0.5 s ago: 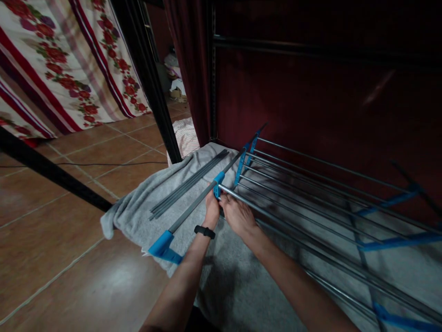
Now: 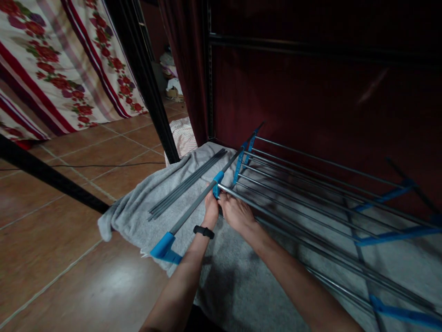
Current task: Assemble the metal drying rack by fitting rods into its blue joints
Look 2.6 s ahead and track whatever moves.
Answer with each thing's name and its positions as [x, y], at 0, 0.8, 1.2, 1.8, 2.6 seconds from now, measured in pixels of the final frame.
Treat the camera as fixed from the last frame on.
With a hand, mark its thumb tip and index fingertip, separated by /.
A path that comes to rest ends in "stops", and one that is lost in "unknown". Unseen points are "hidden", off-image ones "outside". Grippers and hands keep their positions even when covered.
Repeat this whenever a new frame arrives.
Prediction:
metal drying rack with blue joints: [300, 207] [302, 203] [315, 204] stops
silver metal rod: [300, 236] [300, 236] [299, 224] [313, 223] [313, 225]
silver metal rod: [294, 242] [276, 223] stops
left hand: [209, 185]/[215, 193] [245, 229]/[250, 224] [299, 227]/[296, 223] [304, 224]/[299, 219] [303, 225]/[302, 218]
right hand: [220, 200]/[221, 199] [369, 295]/[357, 272] outside outside outside

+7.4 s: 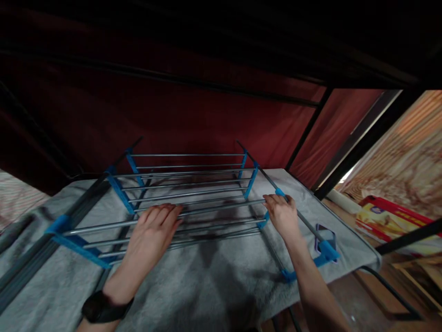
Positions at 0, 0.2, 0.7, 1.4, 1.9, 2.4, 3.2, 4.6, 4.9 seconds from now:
silver metal rod: [190, 243] [190, 243] [190, 243] [190, 243] [190, 243] [194, 248] [195, 239] stops
left hand: [177, 223]/[180, 212] [181, 219]/[185, 209] [178, 220]/[184, 210] [182, 220]/[187, 210] [170, 261]/[184, 245] [163, 277]/[173, 262] [188, 238]/[198, 226] [189, 230]/[196, 223] [189, 231]/[197, 224]
right hand: [265, 203]/[262, 197] [266, 209]/[261, 200] [277, 209]/[278, 202] [274, 209]/[276, 200] [274, 221]/[282, 210] [237, 250]/[237, 245] [249, 227]/[250, 226] [256, 212]/[258, 214] [257, 213]/[259, 216]

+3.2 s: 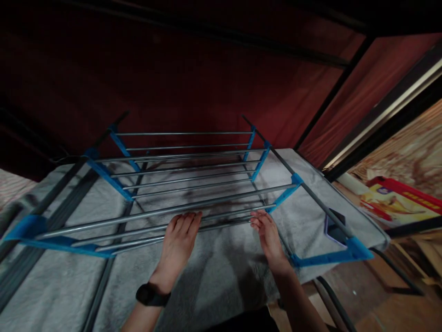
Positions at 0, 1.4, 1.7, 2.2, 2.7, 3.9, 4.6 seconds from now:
metal drying rack with blue joints: [193, 180] [193, 180] [193, 180] [193, 180] [193, 180] [186, 187] [186, 186]
silver metal rod: [193, 206] [195, 212] [194, 212] [202, 211] [189, 221] [160, 224] [159, 223]
silver metal rod: [200, 231] [201, 229] [200, 229] [200, 232] [194, 240] [186, 247] [186, 247]
left hand: [192, 228]/[202, 215] [193, 221]/[200, 213] [193, 221]/[201, 213] [197, 224]/[202, 214] [187, 240]/[184, 219] [67, 254]/[42, 249] [52, 241]/[64, 228]
right hand: [259, 215]/[259, 213] [268, 200]/[270, 202] [269, 201]/[270, 203] [266, 203]/[265, 206] [247, 226]/[245, 226] [217, 213]/[211, 202] [217, 211]/[211, 202]

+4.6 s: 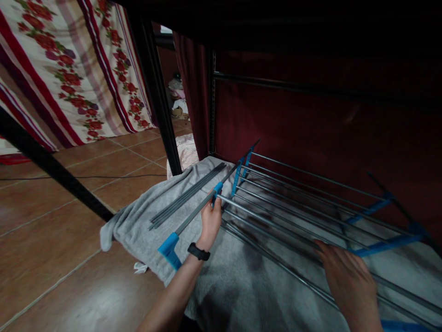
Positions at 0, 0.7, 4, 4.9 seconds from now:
silver metal rod: [290, 231] [289, 231] [305, 236] [305, 236]
silver metal rod: [273, 261] [273, 261] [281, 261] [285, 255]
left hand: [219, 197]/[222, 192] [220, 197]/[221, 192] [257, 261]/[269, 253] [269, 252]/[277, 247]
right hand: [318, 256]/[315, 241] [319, 255]/[314, 244] [351, 323]/[358, 327] [377, 311]/[374, 310]

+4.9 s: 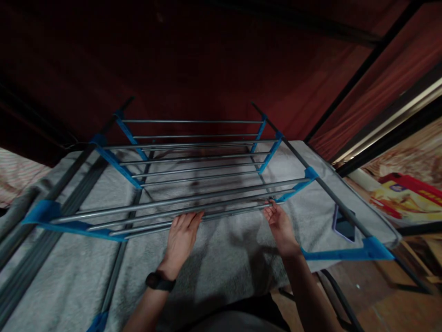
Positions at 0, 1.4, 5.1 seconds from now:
silver metal rod: [207, 218] [215, 215] [212, 247]
left hand: [197, 223]/[204, 213] [273, 208]/[280, 201] [189, 262]/[198, 246]
right hand: [273, 203]/[272, 203] [280, 202]/[275, 202] [253, 239]/[251, 239]

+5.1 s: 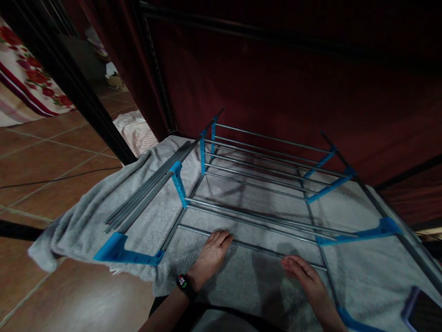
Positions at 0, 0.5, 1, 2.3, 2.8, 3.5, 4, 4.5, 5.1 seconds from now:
silver metal rod: [259, 216] [251, 212] [255, 214] [258, 207] [254, 207] [245, 207] [246, 210] stops
right hand: [291, 260]/[286, 261] [297, 232]/[289, 225] [281, 218]/[279, 219] [288, 220]/[280, 218] [271, 215]/[265, 206] [187, 193]/[186, 191] [187, 194]/[184, 193] [188, 193]/[186, 193] [189, 199]/[185, 192]

